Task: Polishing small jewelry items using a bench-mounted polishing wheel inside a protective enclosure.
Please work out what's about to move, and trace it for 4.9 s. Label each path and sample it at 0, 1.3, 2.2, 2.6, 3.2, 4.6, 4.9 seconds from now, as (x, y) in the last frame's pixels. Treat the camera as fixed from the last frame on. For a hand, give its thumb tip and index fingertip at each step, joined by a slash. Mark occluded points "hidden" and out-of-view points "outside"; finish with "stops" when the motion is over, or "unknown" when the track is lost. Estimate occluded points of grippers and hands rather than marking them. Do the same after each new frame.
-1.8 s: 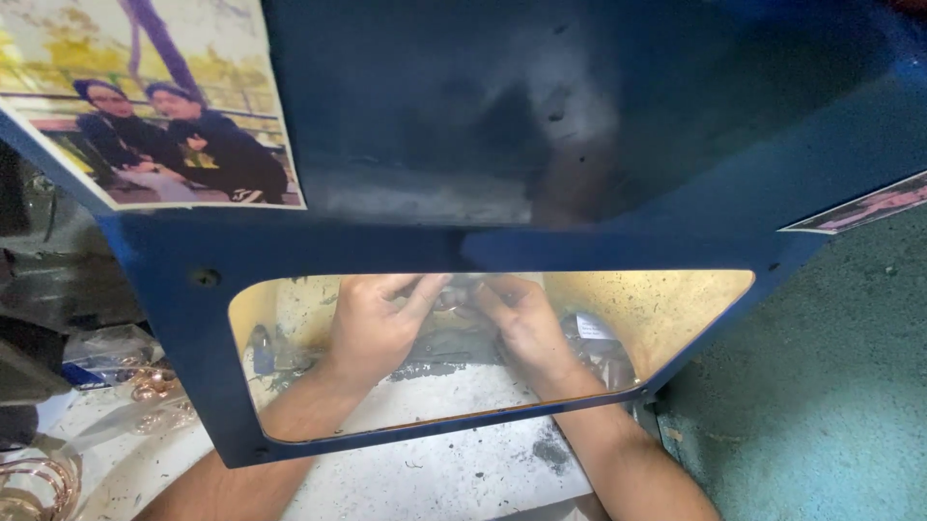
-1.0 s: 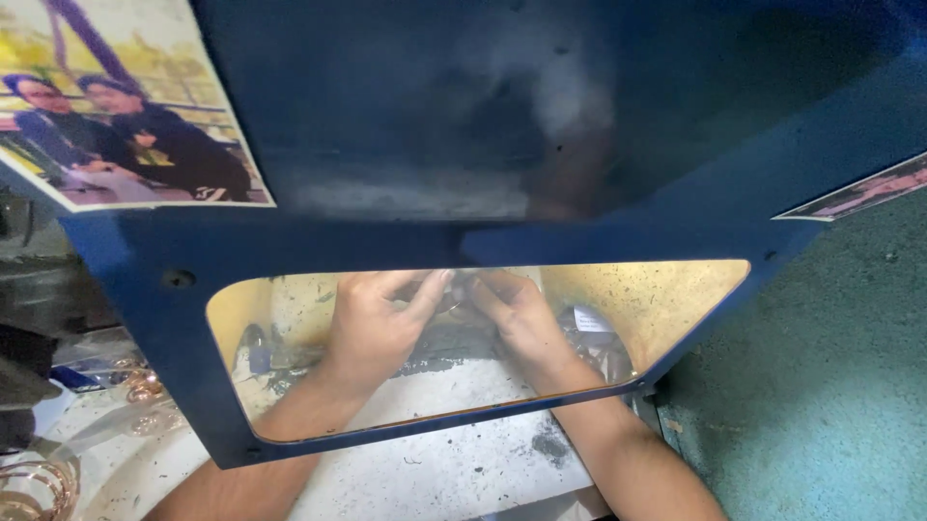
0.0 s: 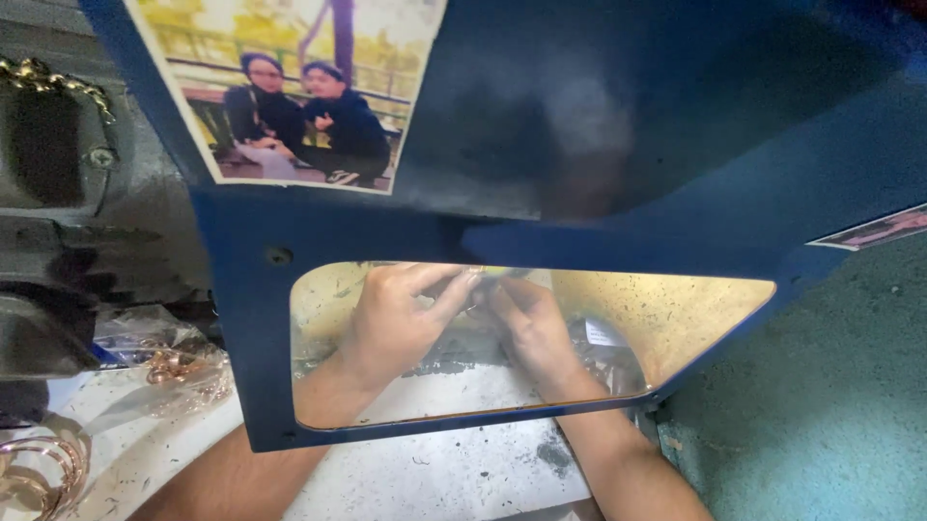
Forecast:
shiny rose-gold bangle: (478, 289) (469, 292) (462, 278) (457, 280) (452, 280) (474, 286) (472, 284)
left hand: (475, 273)/(482, 273) (458, 278)/(469, 269) (469, 287)/(463, 266) (464, 292)/(466, 260) (458, 298)/(465, 260) (479, 265)/(476, 255) (470, 267)/(470, 258)
right hand: (484, 284)/(471, 291) (486, 289)/(477, 285) (484, 284)/(487, 280) (484, 303)/(472, 284) (478, 302)/(471, 291) (488, 279)/(475, 283) (487, 281)/(480, 280)

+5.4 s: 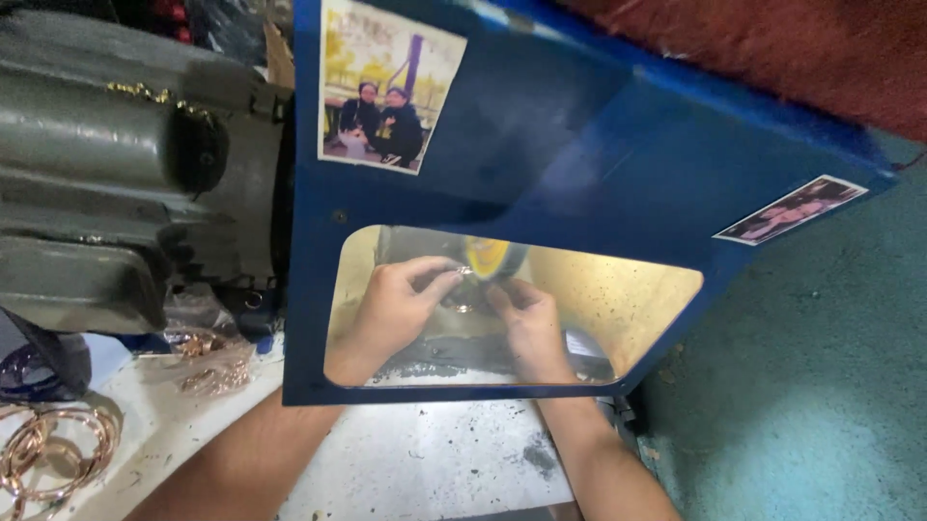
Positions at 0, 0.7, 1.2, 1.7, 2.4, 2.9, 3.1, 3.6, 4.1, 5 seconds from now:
left hand: (458, 270)/(461, 261) (470, 294)/(474, 280) (465, 274)/(470, 270) (471, 286)/(475, 271) (466, 284)/(473, 271) (460, 277)/(467, 262) (466, 287)/(473, 261) (466, 272)/(468, 260) (464, 276)/(471, 265) (457, 299)/(463, 284)
right hand: (483, 284)/(479, 277) (489, 305)/(484, 289) (481, 282)/(472, 282) (486, 297)/(485, 285) (482, 296)/(474, 286) (481, 286)/(472, 282) (481, 294)/(477, 281) (478, 289)/(468, 288) (479, 291)/(472, 287) (485, 301)/(484, 296)

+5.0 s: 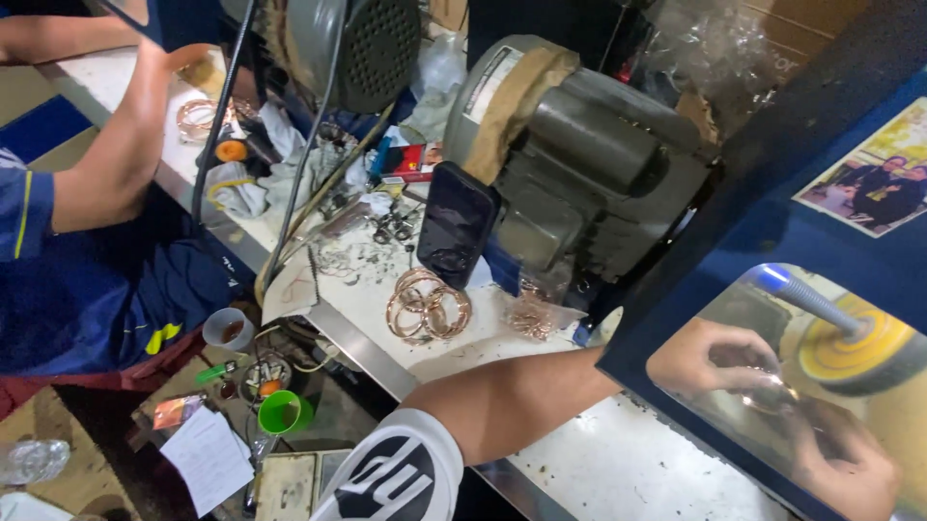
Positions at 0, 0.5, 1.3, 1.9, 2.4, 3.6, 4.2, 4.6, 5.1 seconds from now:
shiny rose-gold bangle: (763, 391) (780, 391) (780, 396) (783, 389) (802, 390) (751, 339) (756, 354) (789, 390) (789, 390)
green polishing compound block: hidden hidden hidden (784, 393) hidden (796, 396) (771, 415) (778, 404) (788, 390)
left hand: (767, 383)/(778, 375) (780, 376)/(788, 374) (777, 380)/(783, 368) (788, 364)/(792, 364) (789, 371)/(803, 366) (764, 350)/(769, 334) (766, 366)/(773, 350) (785, 379)/(795, 375) (791, 375)/(799, 372)
right hand: (790, 409)/(792, 403) (807, 411)/(812, 401) (794, 410)/(787, 396) (804, 393)/(783, 379) (808, 397)/(805, 385) (787, 379)/(786, 380) (754, 415)/(774, 399) (799, 405)/(805, 388) (807, 398)/(794, 385)

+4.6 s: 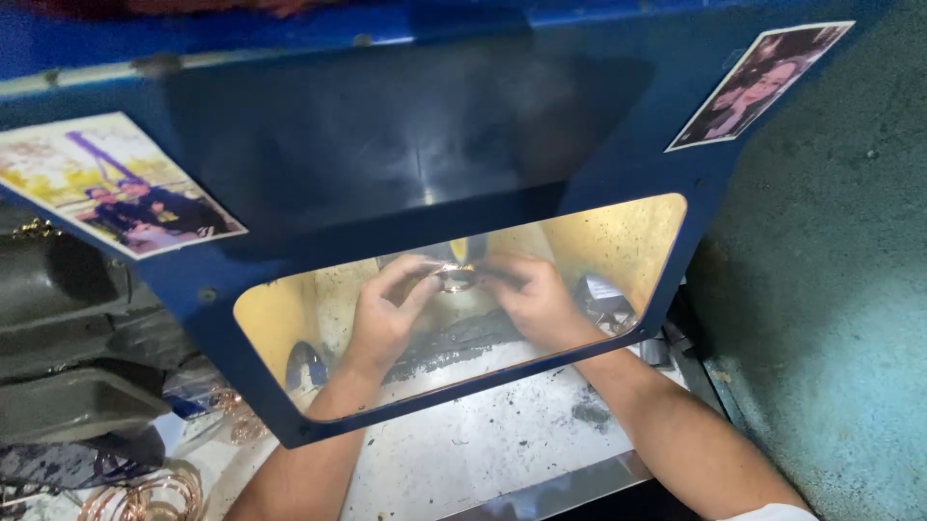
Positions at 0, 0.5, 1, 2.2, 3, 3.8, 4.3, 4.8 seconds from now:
shiny rose-gold bangle: (456, 276) (457, 276) (453, 277) (453, 276) (454, 275) (459, 280) (432, 279) (404, 261)
left hand: (443, 276)/(447, 265) (446, 267)/(450, 257) (437, 267)/(445, 258) (437, 268)/(451, 260) (432, 268)/(446, 261) (452, 291)/(452, 271) (451, 282)/(445, 272) (425, 261)/(411, 253)
right hand: (472, 278)/(468, 261) (470, 270)/(460, 266) (466, 270)/(453, 258) (469, 261)/(457, 263) (467, 265)/(459, 263) (476, 278)/(469, 274) (468, 295)/(463, 266) (453, 297)/(471, 265)

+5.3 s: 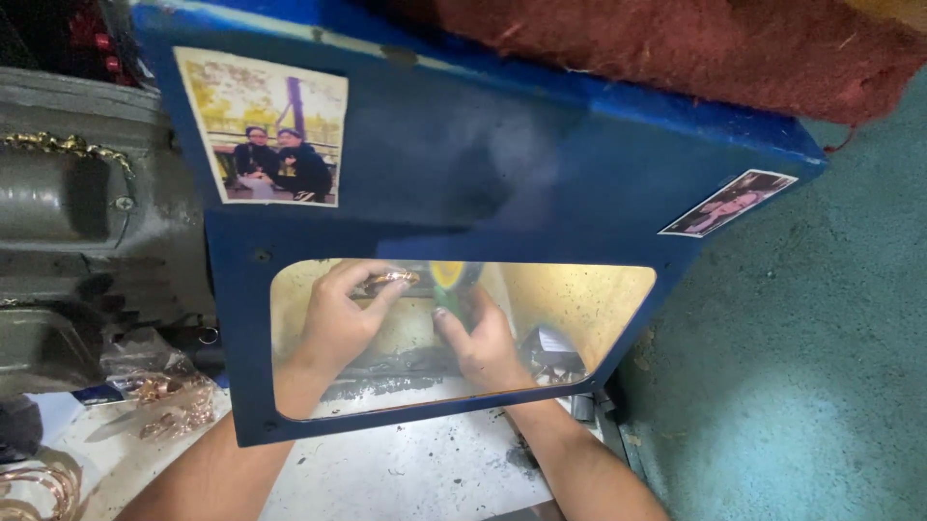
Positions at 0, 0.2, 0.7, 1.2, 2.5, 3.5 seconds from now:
shiny rose-gold bangle: (390, 281) (394, 281) (419, 299) (438, 303) (433, 299) (444, 296)
left hand: (409, 284)/(403, 272) (410, 285)/(406, 272) (431, 302)/(434, 294) (429, 288)/(441, 286) (419, 289)/(427, 279) (426, 297)/(438, 284)
right hand: (432, 306)/(445, 281) (445, 304)/(459, 281) (436, 312)/(431, 297) (448, 301)/(436, 290) (445, 295)/(442, 294) (458, 303)/(454, 287)

